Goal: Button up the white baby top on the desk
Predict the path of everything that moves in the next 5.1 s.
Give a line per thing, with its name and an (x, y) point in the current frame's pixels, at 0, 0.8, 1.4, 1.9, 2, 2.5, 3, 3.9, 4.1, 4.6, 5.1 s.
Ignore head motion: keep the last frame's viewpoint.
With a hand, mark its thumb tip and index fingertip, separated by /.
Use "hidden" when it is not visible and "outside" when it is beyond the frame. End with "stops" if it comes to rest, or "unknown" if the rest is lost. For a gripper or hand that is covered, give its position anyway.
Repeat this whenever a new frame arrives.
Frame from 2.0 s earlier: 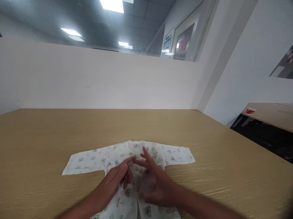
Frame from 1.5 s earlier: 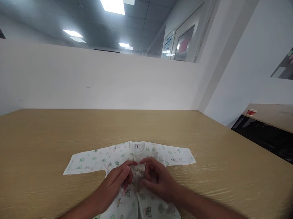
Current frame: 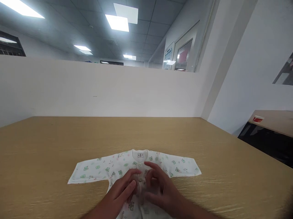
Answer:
right hand: (146, 195)/(145, 163) (149, 194)/(144, 166) (147, 200)/(147, 158) (146, 192)/(143, 171) (147, 194)/(144, 165) (146, 193)/(144, 170) (145, 191)/(144, 168) (146, 201)/(145, 160) (147, 188)/(144, 166) (146, 190)/(145, 161) (147, 191)/(147, 157)

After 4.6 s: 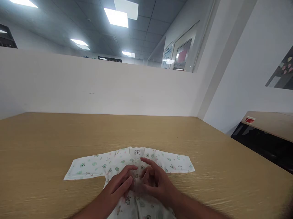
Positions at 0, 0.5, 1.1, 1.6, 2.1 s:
left hand: (131, 176)/(136, 167) (130, 174)/(137, 166) (131, 175)/(136, 167) (134, 179)/(138, 171) (135, 186)/(132, 190)
right hand: (142, 185)/(142, 158) (143, 186)/(144, 154) (143, 187)/(141, 157) (144, 187)/(141, 159) (145, 191)/(139, 176)

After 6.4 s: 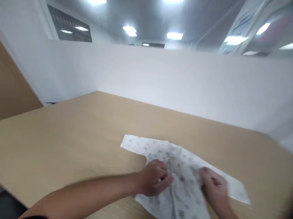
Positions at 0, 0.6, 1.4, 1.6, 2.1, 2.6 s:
white patterned baby top: (176, 179) (175, 190) (175, 190) (176, 185) (182, 170) (217, 147)
left hand: (174, 180)/(163, 183) (176, 213)/(172, 175) (144, 146)/(146, 140) (140, 145)/(141, 143) (142, 125)/(143, 125) (144, 107)/(145, 109)
right hand: (201, 170)/(211, 186) (188, 208)/(185, 182) (227, 186)/(222, 173) (237, 191)/(228, 183) (249, 173)/(241, 171) outside/(282, 158)

